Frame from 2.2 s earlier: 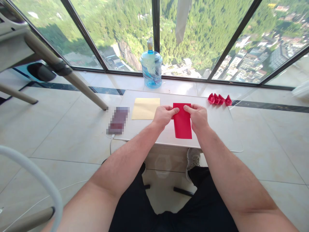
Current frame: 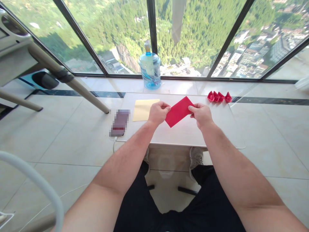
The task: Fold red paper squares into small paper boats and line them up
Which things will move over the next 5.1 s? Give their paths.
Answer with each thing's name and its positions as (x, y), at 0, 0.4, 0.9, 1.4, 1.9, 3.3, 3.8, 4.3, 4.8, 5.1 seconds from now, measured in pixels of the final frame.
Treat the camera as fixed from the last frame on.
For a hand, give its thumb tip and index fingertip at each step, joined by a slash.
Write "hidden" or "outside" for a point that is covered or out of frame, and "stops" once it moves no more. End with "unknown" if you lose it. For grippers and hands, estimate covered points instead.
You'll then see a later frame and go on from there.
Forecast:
red paper sheet: (179, 111) (179, 120) (176, 122) (179, 121) (183, 124) stops
left hand: (170, 108)/(170, 109) (176, 114)/(178, 116) (171, 115)/(172, 117) (159, 113)/(160, 115) (178, 126)/(180, 122) (177, 125)/(180, 122) (179, 125)/(182, 121) stops
right hand: (188, 106)/(191, 107) (180, 116)/(178, 119) (184, 116)/(184, 119) (191, 116)/(192, 119) (186, 120)/(187, 119) (185, 128)/(178, 125) stops

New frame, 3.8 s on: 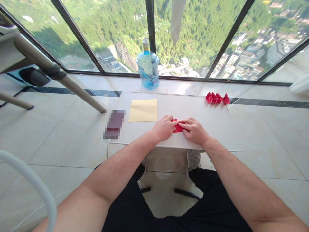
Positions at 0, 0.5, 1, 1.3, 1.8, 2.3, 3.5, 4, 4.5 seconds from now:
left hand: (176, 127)/(179, 123) (176, 127)/(178, 123) (178, 128)/(179, 123) (178, 128)/(179, 123) (178, 129)/(179, 125) (184, 132)/(179, 124) stops
right hand: (184, 128)/(176, 126) (183, 128)/(176, 126) (183, 128)/(176, 127) (183, 128)/(176, 128) (185, 127)/(178, 125) (184, 125)/(182, 123) (184, 128)/(181, 127) (184, 128)/(180, 126) (186, 127)/(182, 120)

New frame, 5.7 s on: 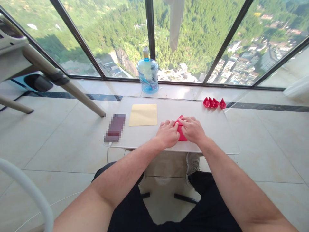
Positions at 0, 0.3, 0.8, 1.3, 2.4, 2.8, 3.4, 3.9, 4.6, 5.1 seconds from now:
red paper sheet: (181, 130) (180, 129) (177, 124) stops
left hand: (178, 132)/(179, 124) (175, 131)/(176, 128) (170, 129)/(172, 129) (172, 131)/(173, 132) (172, 132)/(178, 129) stops
right hand: (185, 125)/(180, 120) (186, 124)/(182, 119) (183, 132)/(182, 132) (186, 130)/(183, 129) (188, 126)/(181, 124) (188, 125)/(183, 125) (181, 120)/(181, 121) (181, 120)/(181, 121) (190, 125)/(184, 124) (185, 121)/(183, 120)

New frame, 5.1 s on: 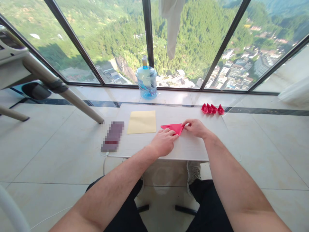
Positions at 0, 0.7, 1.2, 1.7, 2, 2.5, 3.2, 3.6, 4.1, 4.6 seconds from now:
right hand: (185, 127)/(182, 127) (181, 126)/(180, 126) (181, 126)/(180, 126) (181, 126)/(180, 126) (181, 126)/(180, 126) (180, 128)/(182, 121) (188, 122)/(191, 125) (185, 125)/(184, 126) (182, 124)/(181, 125) (182, 124)/(180, 125)

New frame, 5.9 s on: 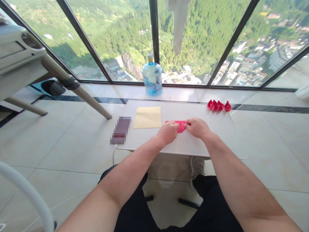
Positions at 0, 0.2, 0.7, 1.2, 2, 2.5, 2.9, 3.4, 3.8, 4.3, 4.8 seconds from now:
red paper sheet: (179, 126) (178, 125) (179, 129) (179, 130) (179, 130) (179, 133) stops
left hand: (176, 128)/(177, 132) (174, 126)/(175, 125) (173, 127)/(176, 121) (173, 128)/(174, 126) (173, 129)/(175, 126) (173, 130)/(176, 128) (171, 130)/(175, 130) (169, 130)/(174, 132) (169, 128)/(173, 130) (167, 130)/(171, 132) (170, 131)/(169, 133)
right hand: (186, 124)/(186, 127) (184, 127)/(185, 127) (184, 128)/(181, 122) (184, 128)/(181, 125) (185, 128)/(183, 126) (185, 129)/(183, 129) (185, 130)/(183, 130) (184, 130)/(182, 132) (186, 129)/(182, 130) (189, 131)/(182, 132) (187, 133)/(184, 134)

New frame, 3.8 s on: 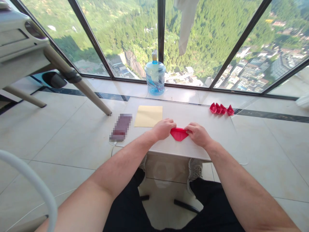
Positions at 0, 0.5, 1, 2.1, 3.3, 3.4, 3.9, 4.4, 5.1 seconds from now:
red paper sheet: (179, 134) (179, 134) (179, 135) (179, 135) (184, 133) (184, 133) (183, 128) (177, 120) (181, 125)
left hand: (170, 128)/(174, 130) (168, 130)/(172, 133) (171, 132)/(170, 134) (172, 137)/(174, 130) (186, 144)/(183, 133) (185, 141)/(183, 133) (185, 130)/(183, 133) (178, 119)/(175, 115) (178, 119)/(173, 118)
right hand: (188, 131)/(184, 132) (190, 133)/(183, 133) (188, 134)/(185, 136) (187, 137)/(185, 133) (190, 135)/(187, 133) (190, 137)/(186, 132) (185, 127)/(184, 123) (186, 123)/(188, 125) (190, 122)/(189, 124)

